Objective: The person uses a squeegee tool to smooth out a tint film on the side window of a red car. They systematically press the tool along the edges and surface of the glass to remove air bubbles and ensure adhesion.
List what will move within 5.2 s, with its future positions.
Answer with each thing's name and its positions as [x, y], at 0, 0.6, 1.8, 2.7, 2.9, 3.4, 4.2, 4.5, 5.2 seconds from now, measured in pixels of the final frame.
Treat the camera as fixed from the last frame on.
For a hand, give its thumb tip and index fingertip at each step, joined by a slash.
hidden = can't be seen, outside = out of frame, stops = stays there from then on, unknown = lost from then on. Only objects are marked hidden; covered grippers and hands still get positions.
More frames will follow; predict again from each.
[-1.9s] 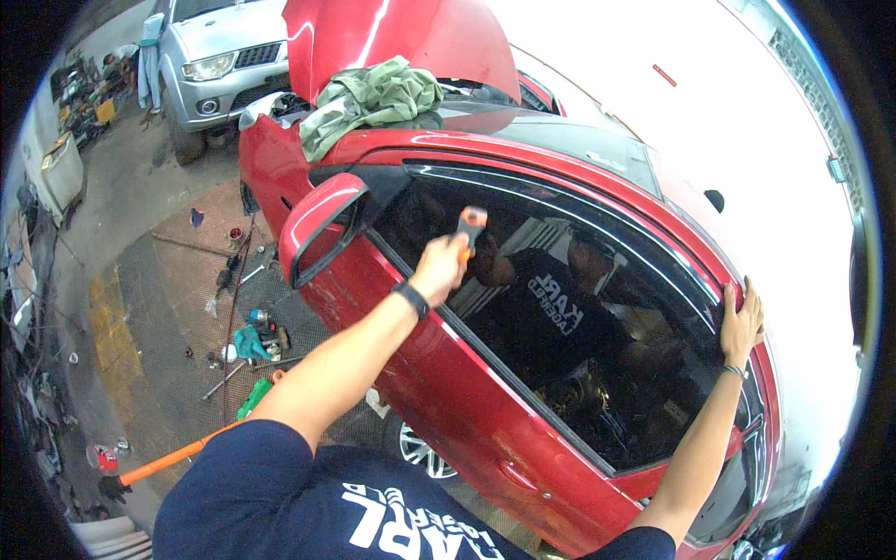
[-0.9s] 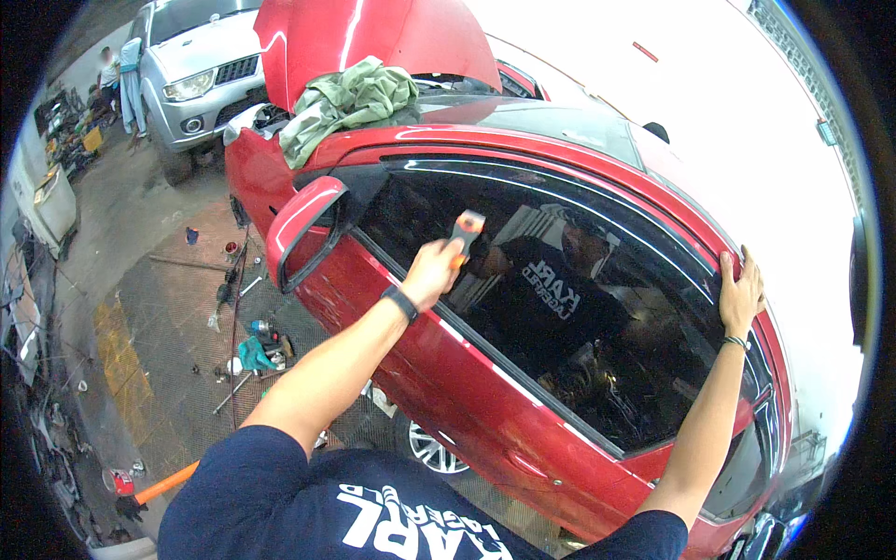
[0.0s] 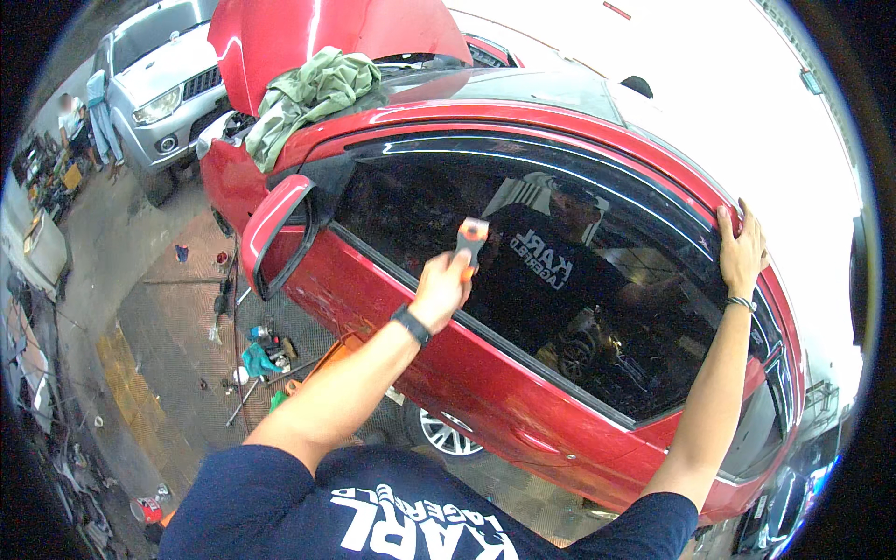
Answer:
orange and gray scraper: [469, 246] [450, 269] [442, 196] [401, 255] [391, 186] [376, 186] [446, 269] [479, 198] [464, 270]
left hand: [466, 249]/[471, 269] [447, 269]/[454, 287] [440, 194]/[450, 215] [397, 257]/[402, 268] [389, 183]/[399, 198] [373, 176]/[384, 190] [441, 268]/[447, 286] [477, 184]/[488, 206] [459, 270]/[462, 291]

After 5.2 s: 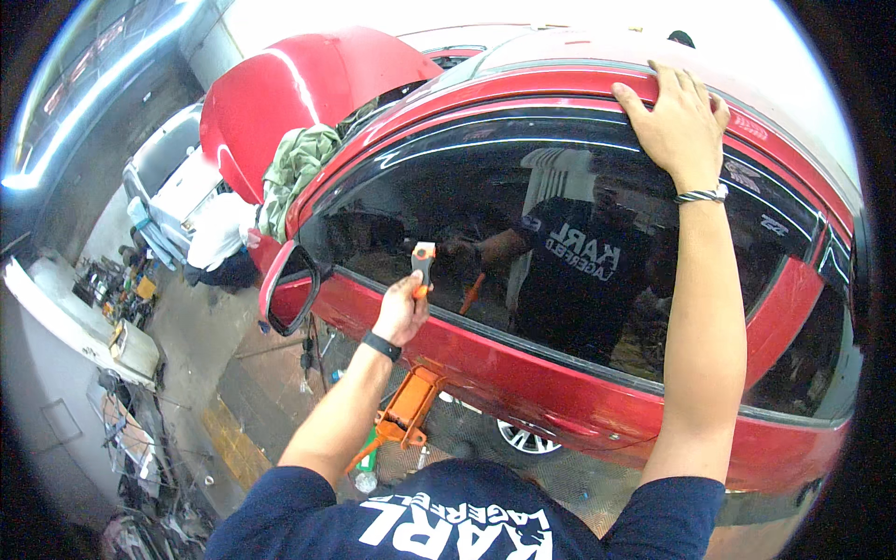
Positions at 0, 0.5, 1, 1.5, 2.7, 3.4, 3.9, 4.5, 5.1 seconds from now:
orange and gray scraper: [421, 270] [419, 270] [428, 269] [434, 255] [440, 202] [451, 242] [464, 254] [473, 265] [475, 196]
left hand: [417, 272]/[425, 288] [412, 271]/[424, 287] [420, 270]/[433, 287] [427, 257]/[441, 274] [433, 199]/[448, 217] [445, 244]/[459, 262] [456, 257]/[471, 274] [465, 265]/[479, 283] [469, 186]/[485, 205]

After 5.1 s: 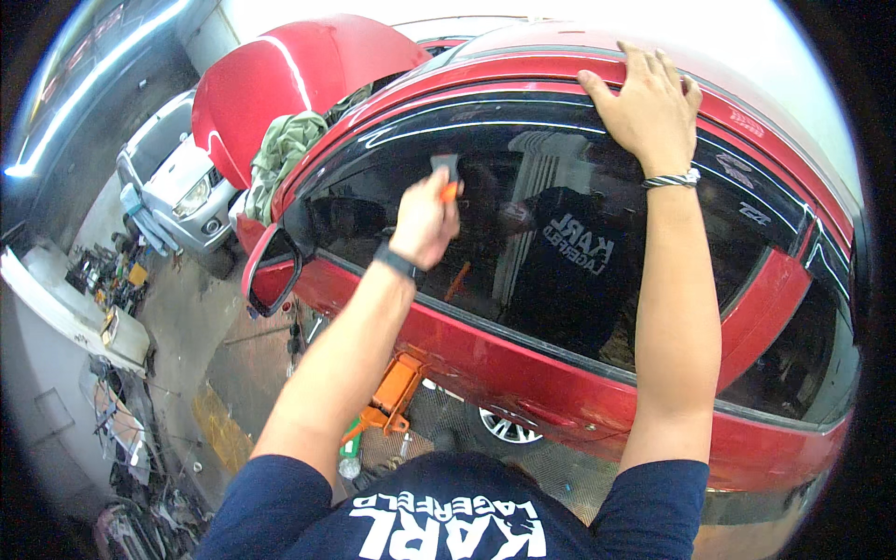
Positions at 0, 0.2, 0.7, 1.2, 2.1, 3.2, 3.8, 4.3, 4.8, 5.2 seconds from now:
orange and gray scraper: [447, 181] [461, 189] [474, 209] [480, 223] [494, 196] [506, 245] [513, 222] [501, 189] [550, 187] [546, 214]
left hand: [441, 171]/[457, 189] [455, 188]/[470, 209] [468, 211]/[483, 231] [474, 228]/[486, 248] [490, 197]/[501, 216] [502, 244]/[511, 263] [511, 220]/[520, 242] [500, 191]/[513, 209] [551, 179]/[557, 211] [544, 217]/[549, 244]

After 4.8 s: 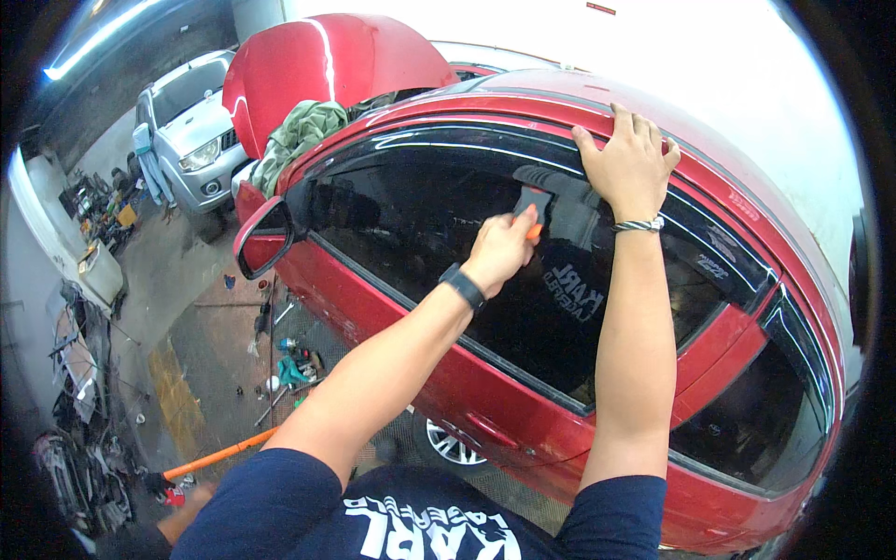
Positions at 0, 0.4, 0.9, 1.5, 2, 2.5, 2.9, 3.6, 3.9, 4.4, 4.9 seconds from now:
orange and gray scraper: [531, 216] [522, 239] [531, 245] [543, 216] [513, 209] [501, 207] [471, 225] [457, 194] [454, 225] [448, 217] [446, 238]
left hand: [533, 208]/[533, 238] [519, 240]/[519, 266] [528, 245]/[527, 275] [547, 198]/[546, 227] [514, 195]/[515, 224] [503, 203]/[503, 231] [467, 228]/[471, 251] [457, 188]/[462, 214] [450, 225]/[455, 248] [444, 216]/[448, 241] [439, 239]/[443, 261]

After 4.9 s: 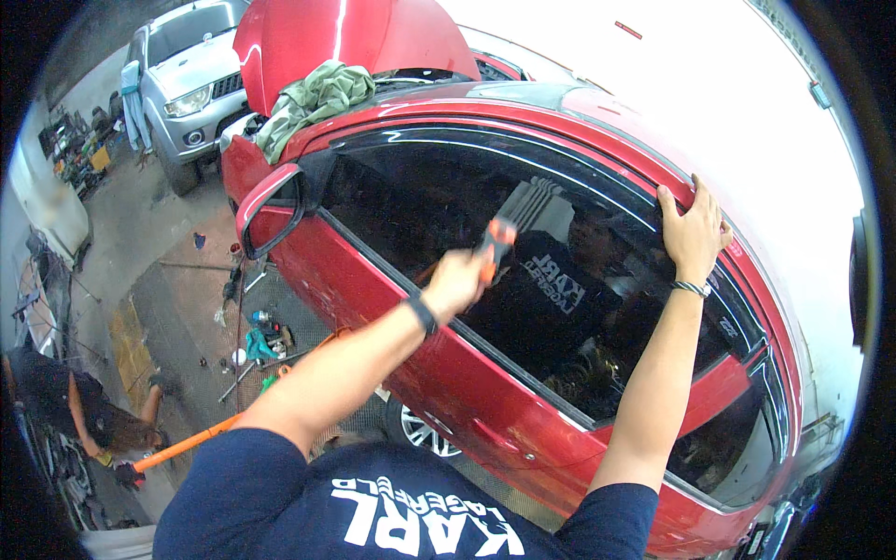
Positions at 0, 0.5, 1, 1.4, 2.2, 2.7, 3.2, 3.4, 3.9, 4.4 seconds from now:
orange and gray scraper: [494, 249] [449, 349] [514, 378] [592, 413] [712, 358] [704, 353] [696, 363] [693, 375] [710, 360] [701, 367]
left hand: [488, 250]/[487, 273] [444, 357]/[449, 368] [500, 385]/[506, 391] [579, 350]/[567, 343] [608, 144]/[605, 108] stops
right hand: [666, 189]/[701, 178] [670, 185]/[706, 176] [511, 396]/[508, 383] [587, 425]/[576, 419] [720, 353]/[707, 359] [710, 357]/[696, 366] [700, 368]/[687, 375] [697, 382]/[684, 387] [713, 365]/[701, 373] [703, 374]/[692, 386]

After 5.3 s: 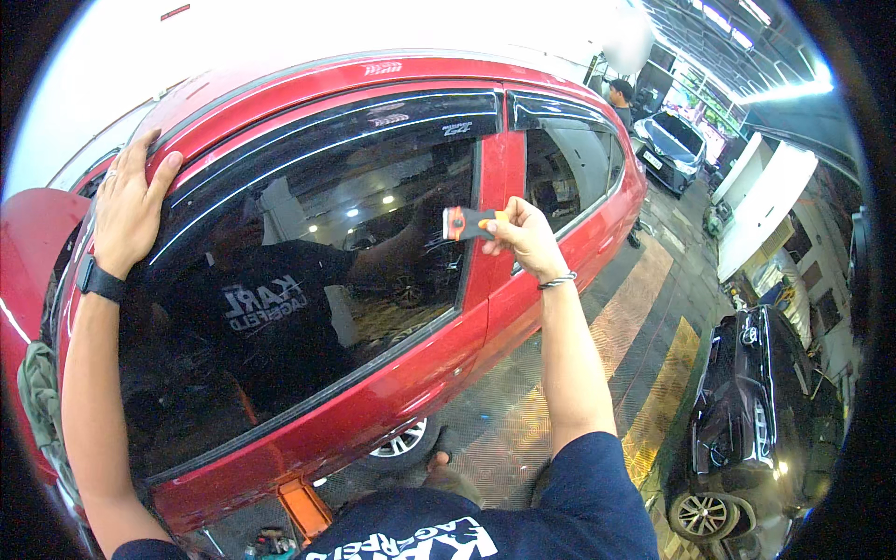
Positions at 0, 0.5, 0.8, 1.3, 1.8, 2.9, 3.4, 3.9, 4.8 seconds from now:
orange and gray scraper: [473, 224] [481, 185] [488, 167] [466, 167] [479, 159] [448, 252] [425, 227] [450, 209] [449, 174]
left hand: [169, 157]/[150, 132] [154, 157]/[142, 138] [149, 157]/[143, 137] [144, 160]/[140, 138] [151, 155]/[146, 134] [168, 155]/[149, 135] [169, 155]/[149, 135] [179, 154]/[151, 127] [181, 148]/[145, 131]
right hand: [491, 220]/[494, 221] [487, 171]/[489, 165] [496, 161]/[496, 158] [474, 159]/[484, 151] [484, 152]/[491, 147] [457, 257]/[461, 245] [432, 234]/[427, 241] [459, 213]/[455, 234] [456, 172]/[459, 198]

